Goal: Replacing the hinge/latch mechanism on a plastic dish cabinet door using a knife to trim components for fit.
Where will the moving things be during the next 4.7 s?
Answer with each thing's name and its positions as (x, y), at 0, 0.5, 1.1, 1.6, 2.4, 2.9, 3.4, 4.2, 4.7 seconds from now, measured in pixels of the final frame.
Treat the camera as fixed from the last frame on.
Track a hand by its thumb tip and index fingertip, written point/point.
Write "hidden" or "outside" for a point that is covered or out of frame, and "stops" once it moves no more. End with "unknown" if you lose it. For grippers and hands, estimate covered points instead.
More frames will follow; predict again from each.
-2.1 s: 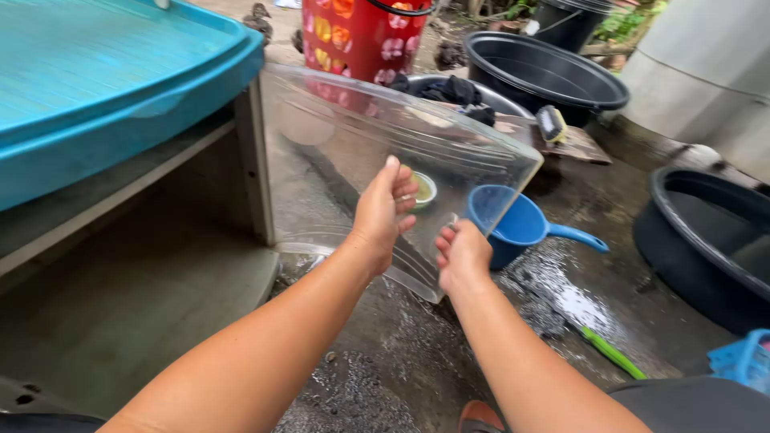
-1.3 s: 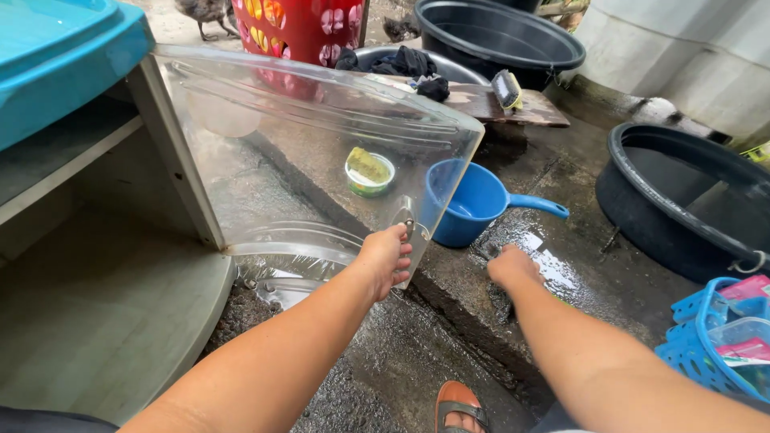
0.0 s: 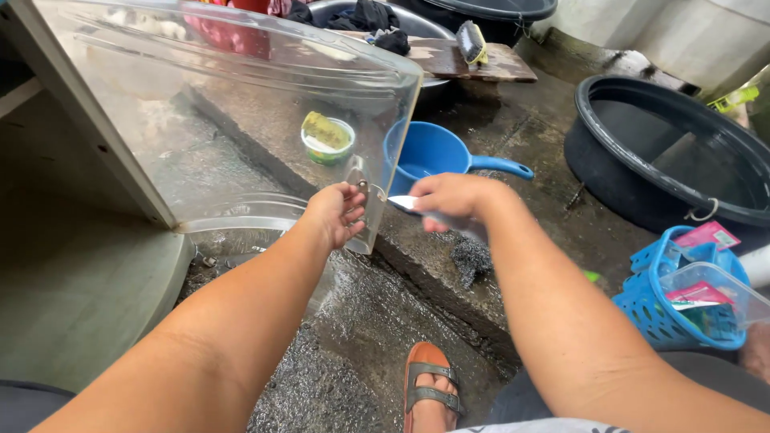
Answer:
clear plastic cabinet door: (247, 120) (238, 117) (258, 119) (265, 116) (259, 116) (253, 115) (254, 114) (280, 124) (280, 119)
green-handled knife: (481, 233) (429, 261) (388, 262) (392, 239) (366, 247) (379, 236) (384, 257) (392, 265) (341, 206)
left hand: (350, 187)/(358, 190) (345, 186)/(357, 192) (361, 184)/(370, 186) (363, 182)/(370, 183) (358, 179)/(367, 182) (355, 180)/(362, 180) (354, 181)/(348, 178) (360, 215)/(366, 215) (354, 207)/(359, 209)
right hand: (415, 204)/(410, 206) (367, 195)/(366, 202) (364, 187)/(362, 194) (369, 184)/(364, 190) (357, 186)/(350, 190) (365, 181)/(360, 189) (367, 187)/(359, 189) (368, 218)/(372, 221) (367, 210)/(375, 210)

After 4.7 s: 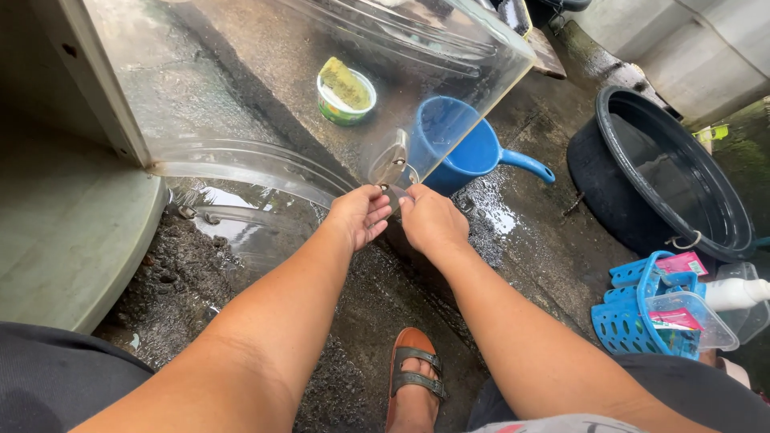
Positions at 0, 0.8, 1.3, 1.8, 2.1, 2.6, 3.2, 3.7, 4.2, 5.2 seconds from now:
green-handled knife: (401, 198) (443, 284) (439, 278) (435, 285) (441, 283) (436, 280) (438, 283) (441, 288) (443, 288) (444, 277)
left hand: (378, 189)/(382, 191) (380, 189)/(384, 194) (380, 188)/(386, 192) (381, 189)/(388, 191) (380, 188)/(387, 192) (380, 189)/(387, 192) (379, 190)/(388, 190) (381, 211)/(384, 217) (390, 170)/(394, 175) (388, 161)/(393, 170)
right hand: (404, 199)/(409, 199) (397, 203)/(391, 211) (395, 203)/(392, 209) (396, 203)/(390, 209) (396, 202)/(391, 209) (392, 203)/(388, 210) (396, 207)/(392, 214) (400, 209)/(397, 219) (404, 187)/(396, 196) (403, 179)/(397, 191)

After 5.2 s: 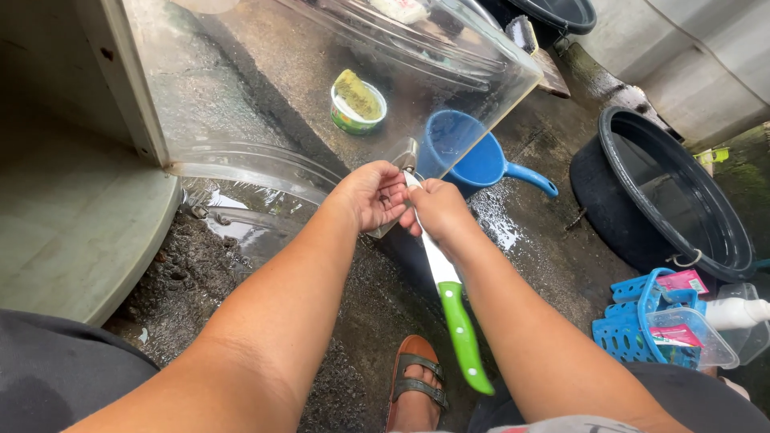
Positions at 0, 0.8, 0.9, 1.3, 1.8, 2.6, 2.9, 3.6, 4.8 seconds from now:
green-handled knife: (448, 283) (419, 176) (420, 177) (421, 178) (454, 283) (436, 290) (460, 284) (420, 177) (447, 284)
left hand: (397, 169)/(400, 177) (399, 169)/(401, 175) (399, 169)/(401, 176) (399, 171)/(399, 177) (398, 169)/(399, 172) (395, 142)/(394, 159) (400, 172)/(403, 181) (405, 171)/(409, 179) (410, 168)/(391, 150)
right hand: (411, 187)/(405, 198) (421, 183)/(427, 187) (423, 184)/(428, 188) (421, 184)/(423, 192) (420, 191)/(417, 200) (415, 194)/(408, 202) (420, 184)/(421, 188) (423, 185)/(429, 190) (419, 187)/(424, 181)

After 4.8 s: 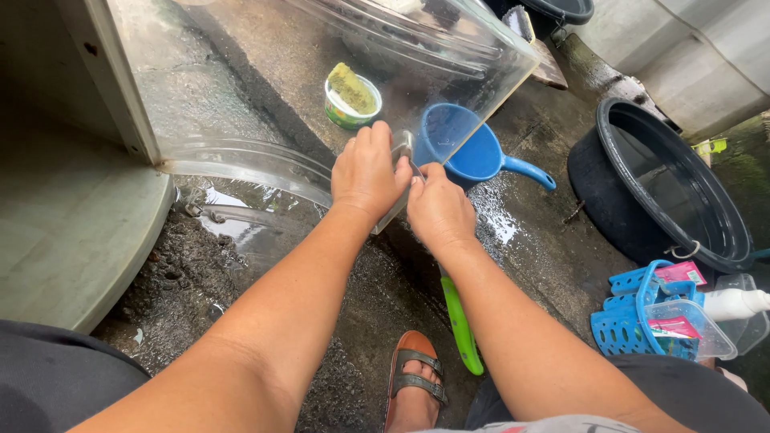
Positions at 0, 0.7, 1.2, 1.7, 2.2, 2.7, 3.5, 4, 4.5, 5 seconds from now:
green-handled knife: (445, 277) (415, 276) (398, 271) (403, 274) (406, 275) (389, 264) (393, 266) (399, 272) (388, 269) (375, 266)
right hand: (415, 179)/(421, 173) (408, 162)/(416, 159) (411, 165)/(419, 160) (407, 176)/(413, 161) (406, 171)/(408, 162) (407, 155)/(409, 156) (404, 170)/(410, 156) (403, 173)/(408, 158) (405, 161)/(405, 158) (406, 153)/(402, 152)

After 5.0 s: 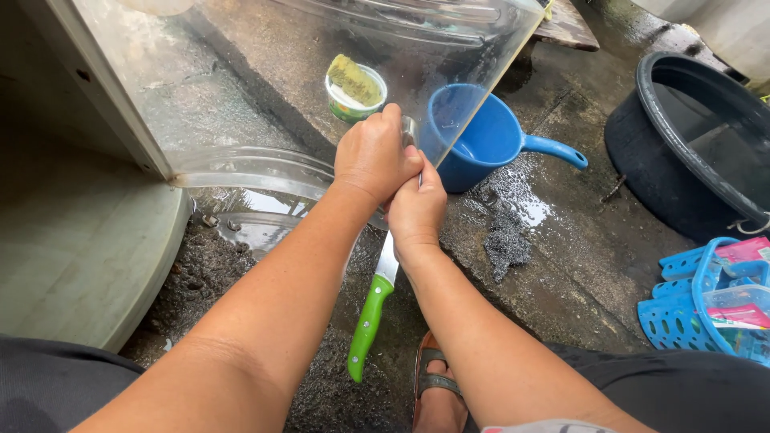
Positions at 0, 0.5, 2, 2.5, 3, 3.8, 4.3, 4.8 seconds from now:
green-handled knife: (385, 272) (421, 279) (419, 165) (425, 170) (421, 166) (501, 236) (512, 218) (521, 211)
left hand: (413, 153)/(392, 133) (386, 154)/(365, 150) (412, 161)/(412, 168) (411, 164)/(413, 169) (416, 160)/(414, 165) (423, 155)/(418, 165) (420, 150)/(416, 160) (417, 152)/(416, 159)
right hand: (407, 150)/(406, 148) (418, 182)/(418, 185) (429, 182)/(425, 161) (433, 179)/(428, 160) (428, 180)/(424, 155) (431, 179)/(426, 157) stops

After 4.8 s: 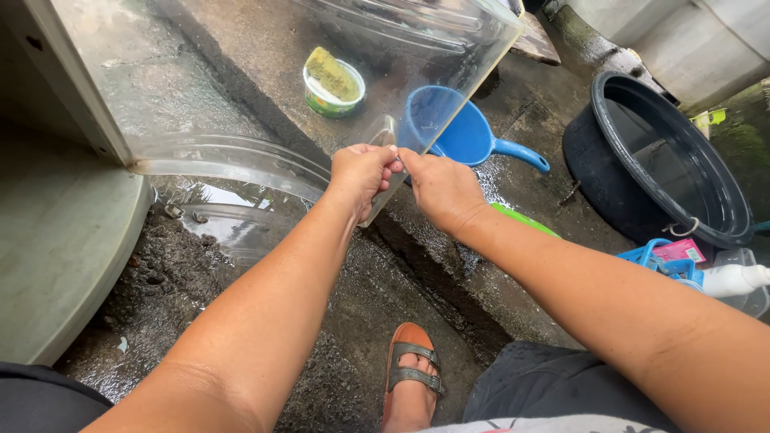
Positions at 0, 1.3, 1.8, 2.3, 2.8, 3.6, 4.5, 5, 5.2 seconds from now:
clear plastic cabinet door: (295, 65) (291, 66) (294, 66) (296, 67) (296, 68) (295, 77) (299, 81) (301, 64) (296, 75)
green-handled knife: (493, 207) (466, 267) (458, 265) (402, 164) (401, 161) (448, 291) (409, 305) (448, 259) (448, 224)
left hand: (395, 149)/(394, 156) (386, 170)/(370, 171) (378, 159)/(363, 151) (390, 155)/(364, 148) (393, 156)/(365, 146) (344, 140)/(333, 147) (335, 170)/(337, 189) (355, 179)/(359, 186) (353, 182)/(357, 188)
right hand: (412, 172)/(400, 154) (403, 181)/(393, 173) (401, 179)/(394, 173) (404, 176)/(405, 176) (401, 168)/(410, 175) (380, 264)/(376, 273) (333, 309)/(336, 306) (417, 194)/(410, 197) (437, 149)/(428, 151)

